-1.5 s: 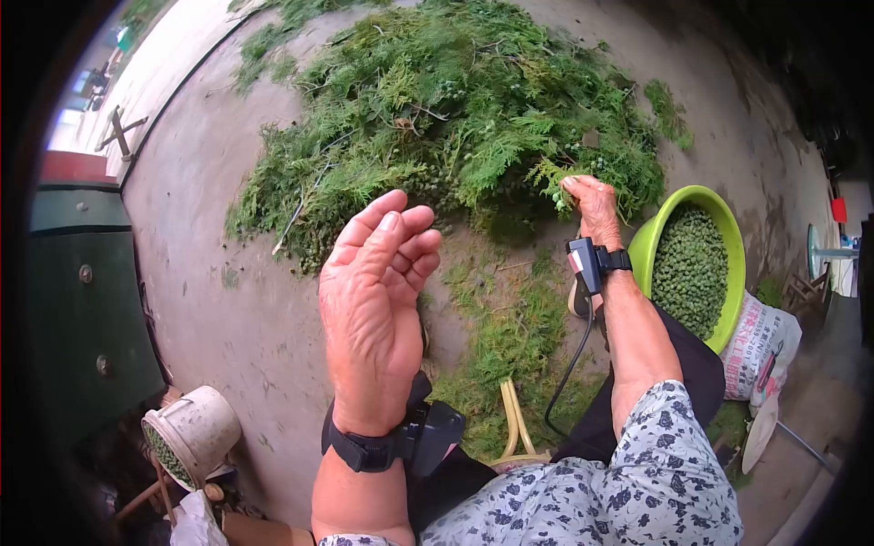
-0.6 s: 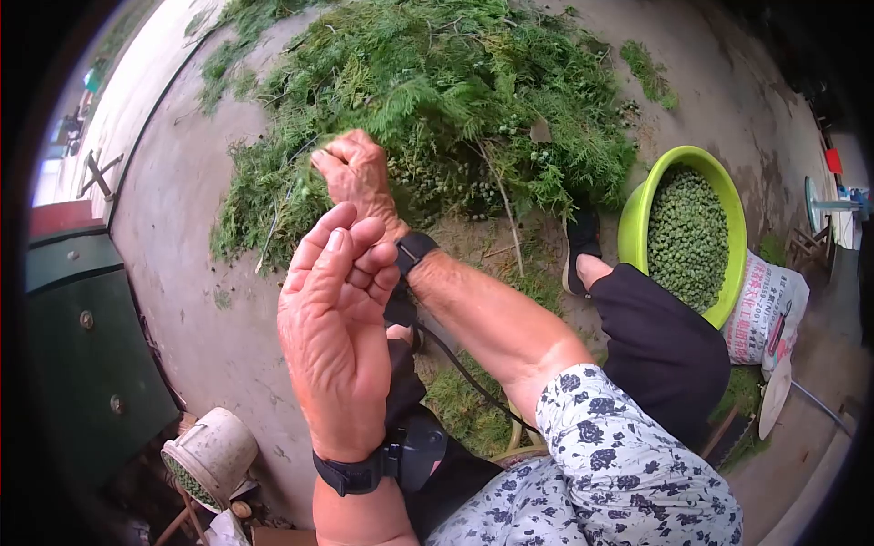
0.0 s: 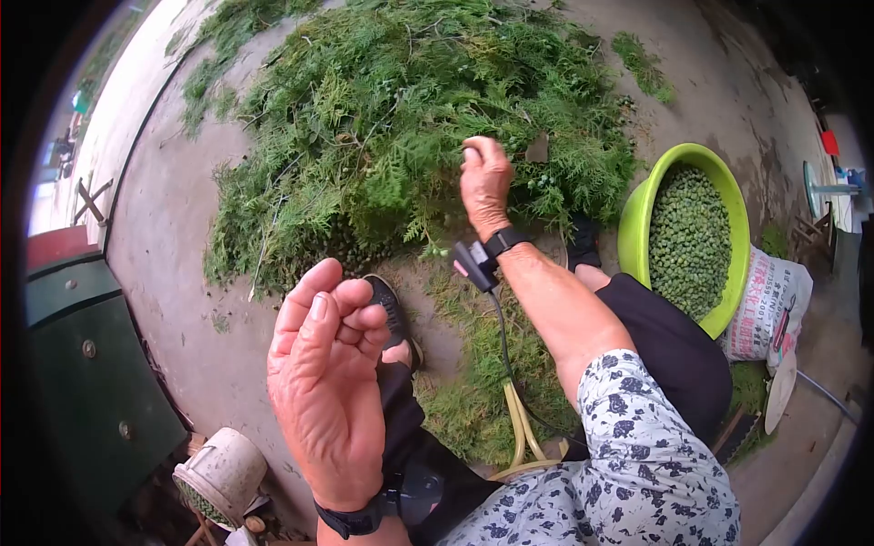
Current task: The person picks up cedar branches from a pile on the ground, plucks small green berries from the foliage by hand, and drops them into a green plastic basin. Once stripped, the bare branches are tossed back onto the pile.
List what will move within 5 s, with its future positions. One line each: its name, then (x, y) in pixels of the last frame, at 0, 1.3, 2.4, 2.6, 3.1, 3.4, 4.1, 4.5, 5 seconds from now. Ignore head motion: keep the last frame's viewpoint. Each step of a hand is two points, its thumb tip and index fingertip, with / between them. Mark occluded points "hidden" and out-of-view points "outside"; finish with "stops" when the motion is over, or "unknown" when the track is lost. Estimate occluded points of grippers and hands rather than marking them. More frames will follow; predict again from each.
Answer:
forked leafy cedar branch: hidden (542, 146) (556, 170) (556, 172) (553, 122) (385, 123) (241, 224) (285, 192) (269, 193)
left hand: (316, 297)/(330, 265) (365, 273)/(378, 246) (421, 276)/(427, 251) (433, 266)/(437, 242) (417, 269)/(411, 236) (348, 269)/(325, 210) (193, 289)/(214, 262) (221, 266)/(250, 239) (282, 262)/(272, 225)
right hand: (467, 151)/(467, 146) (530, 166)/(522, 158) (534, 208)/(580, 203) (535, 206)/(559, 193) (543, 208)/(559, 190) (520, 262)/(525, 230) (646, 155)/(642, 83) (534, 206)/(482, 173) (622, 139)/(588, 106)

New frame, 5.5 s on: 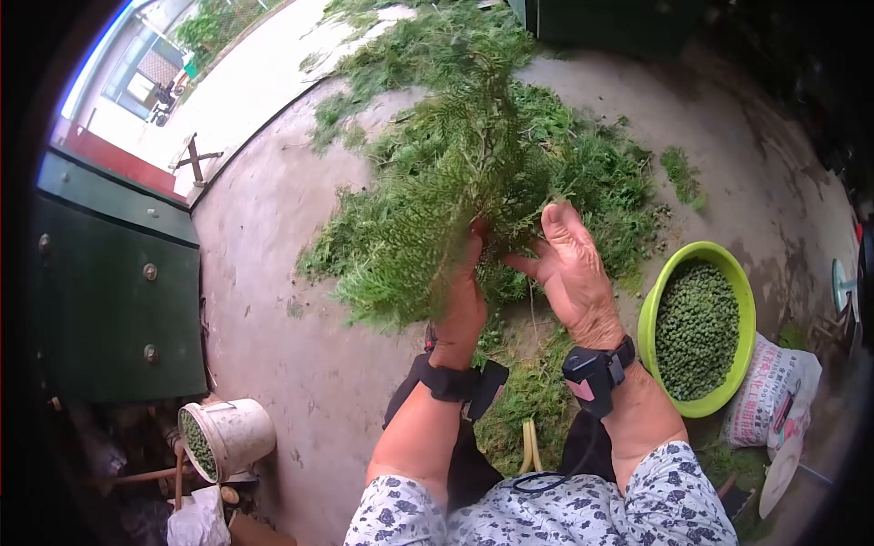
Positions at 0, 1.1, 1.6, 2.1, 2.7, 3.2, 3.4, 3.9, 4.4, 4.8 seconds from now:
forked leafy cedar branch: (457, 198) (547, 216) (515, 231) (520, 242) (496, 231) (468, 244) (467, 245) (463, 245) (448, 250) (462, 247)
left hand: (474, 240)/(466, 216) (476, 248)/(480, 230) (419, 239)/(417, 221) (407, 233)/(404, 218) (483, 233)/(470, 220) (451, 230)/(439, 222) (422, 229)/(417, 226) (387, 231)/(395, 226) (364, 232)/(372, 230) (402, 231)/(409, 228)
right hand: (558, 206)/(535, 202) (560, 228)/(559, 202) (531, 250)/(536, 233) (527, 230)/(531, 224) (508, 278)/(502, 236) (487, 281)/(490, 241) (532, 238)/(533, 210) (573, 215)/(581, 194) (597, 202)/(598, 191) (598, 196)/(597, 185)

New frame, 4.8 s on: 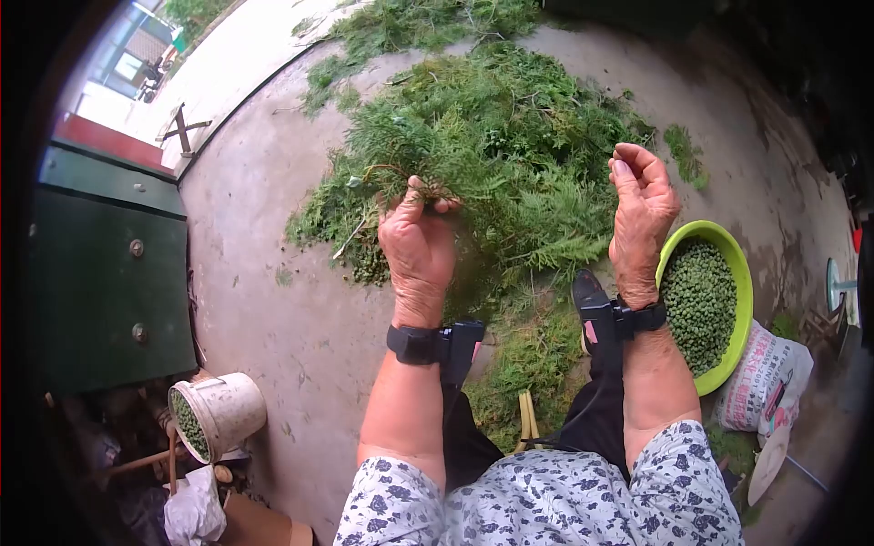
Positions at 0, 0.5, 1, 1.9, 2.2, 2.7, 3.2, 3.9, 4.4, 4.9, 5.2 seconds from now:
forked leafy cedar branch: (471, 205) (499, 209) (500, 209) (479, 207) (482, 217) (483, 222) (502, 224) (501, 223) (486, 225) (474, 201) (485, 210)
left hand: (406, 185)/(414, 181) (489, 188)/(480, 192) (479, 189)/(479, 180) (455, 191)/(466, 174) (475, 193)/(469, 177) (474, 189)/(478, 177) (530, 226)/(517, 196) (507, 214)/(504, 206) (492, 210)/(486, 199) (485, 203)/(486, 199) (477, 197)/(479, 190)
right hand: (620, 159)/(619, 148) (567, 178)/(563, 169) (554, 192)/(554, 180) (533, 212)/(530, 195) (518, 226)/(523, 202) (519, 213)/(513, 203) (561, 191)/(556, 171) (550, 187)/(551, 176) (513, 230)/(514, 221) (491, 286)/(485, 280) (559, 198)/(549, 197)

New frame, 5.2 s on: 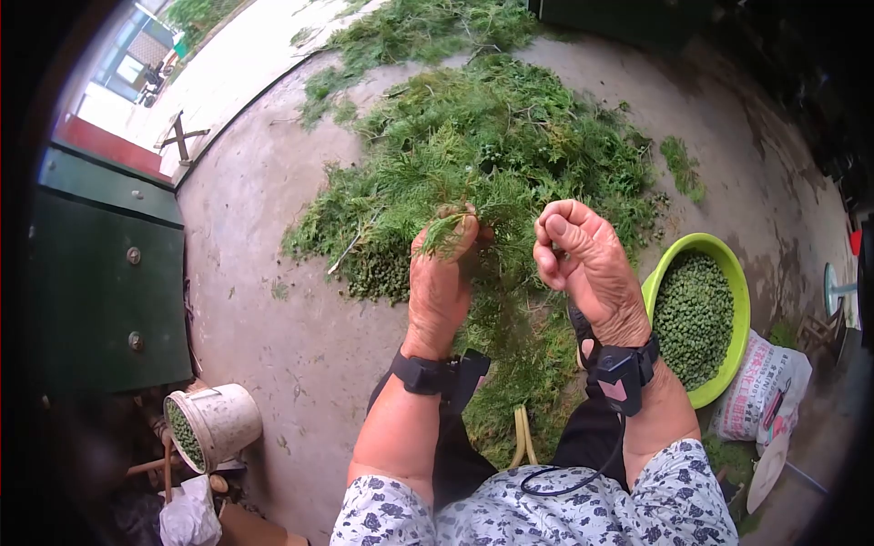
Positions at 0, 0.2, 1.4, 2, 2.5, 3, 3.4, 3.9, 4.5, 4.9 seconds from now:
forked leafy cedar branch: (478, 232) (483, 235) (479, 230) (478, 240) (475, 237) (492, 245) stops
handful of green cedar berries: hidden hidden hidden hidden (575, 219) (583, 228) (589, 234) (591, 235) (581, 234) (573, 234)
left hand: (469, 220)/(472, 212) (467, 218)/(475, 212) (489, 225)/(485, 215) (482, 222)/(481, 220) (489, 226)/(491, 221) (514, 246)/(514, 239) (489, 247)/(499, 240) (483, 243)/(498, 235) (480, 234)/(485, 216) (481, 229)/(474, 212)
right hand: (553, 221)/(542, 219) (548, 205)/(541, 199) (544, 206)/(549, 207) (507, 244)/(508, 236) (587, 180)/(566, 186) (540, 214)/(528, 209) (572, 190)/(556, 188) (580, 184)/(572, 187) (545, 220)/(537, 218) (539, 247)/(522, 239)

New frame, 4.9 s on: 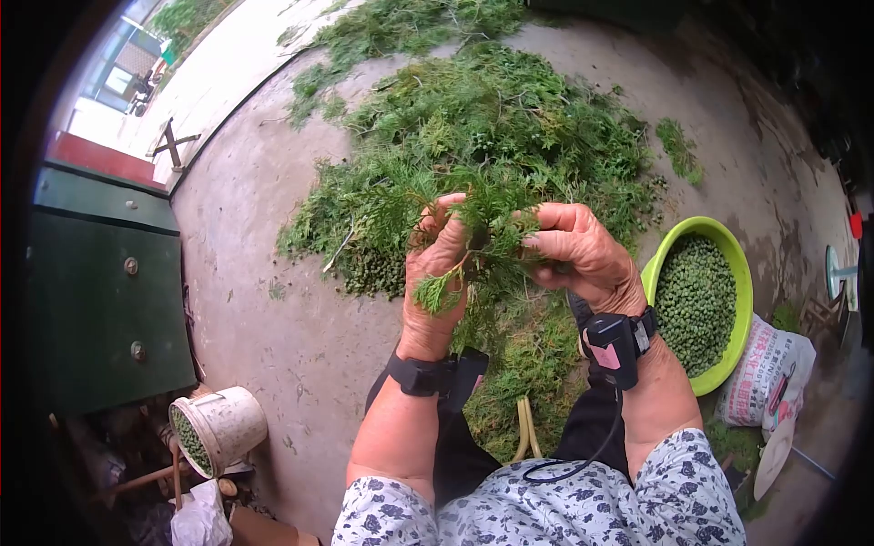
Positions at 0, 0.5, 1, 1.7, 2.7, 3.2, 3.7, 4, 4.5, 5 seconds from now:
forked leafy cedar branch: (475, 239) (471, 234) (471, 238) (455, 243) (461, 258) (454, 255) (466, 239) (478, 265) (471, 263) (535, 194)
handful of green cedar berries: (566, 223) (557, 223) (551, 244) hidden (644, 224) hidden hidden hidden hidden hidden
left hand: (468, 221)/(462, 204) (457, 208)/(465, 203) (458, 216)/(465, 206) (451, 210)/(460, 203) (379, 225)/(402, 207) (346, 225)/(348, 230) (346, 217)/(355, 197) (393, 223)/(387, 207) (352, 212)/(368, 195) (348, 206)/(366, 196)
right hand: (529, 237)/(511, 230) (534, 213)/(539, 204) (528, 210)/(520, 205) (491, 249)/(492, 241) (634, 188)/(627, 178) (744, 268)/(744, 273) (567, 280)/(556, 258) (537, 287)/(521, 256) (535, 273)/(514, 241) (599, 217)/(589, 212)

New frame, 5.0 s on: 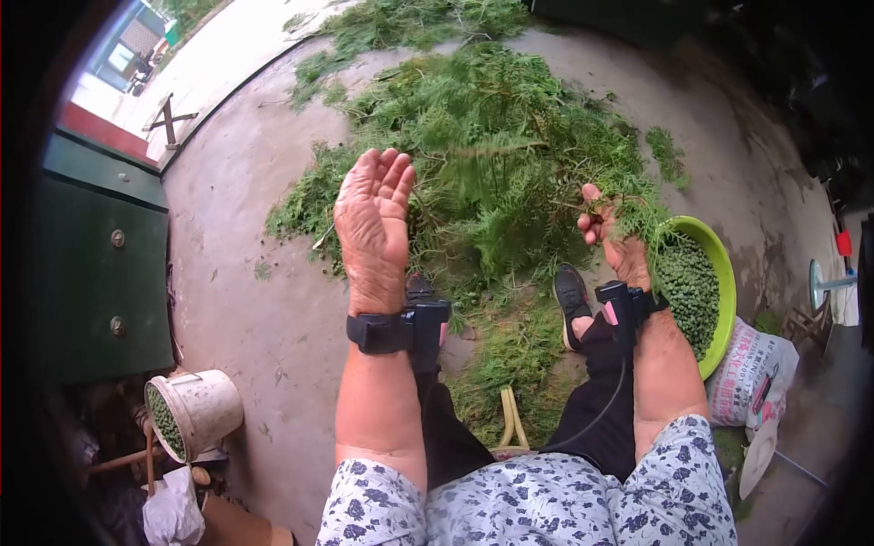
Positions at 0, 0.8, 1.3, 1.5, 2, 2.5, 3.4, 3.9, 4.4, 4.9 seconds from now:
forked leafy cedar branch: (533, 171) (558, 165) (568, 151) (562, 148) (578, 150) (566, 139) (538, 173) (491, 348) (276, 18) hidden
left hand: (358, 159)/(375, 154) (379, 164)/(390, 161) (454, 176)/(451, 183) (489, 178)/(489, 168) (491, 182)/(470, 168) (468, 179)/(459, 170) (431, 172)/(428, 167) (362, 182)/(364, 175) (327, 193)/(330, 188) (316, 202)/(320, 194)
right hand: (593, 193)/(582, 191) (617, 173)/(613, 183) (628, 169)/(619, 182) (625, 169)/(617, 182) (622, 169)/(617, 183) (612, 172)/(602, 185) (588, 206)/(588, 184) (527, 332)/(526, 328) (482, 136)/(484, 122) (480, 245)/(474, 233)

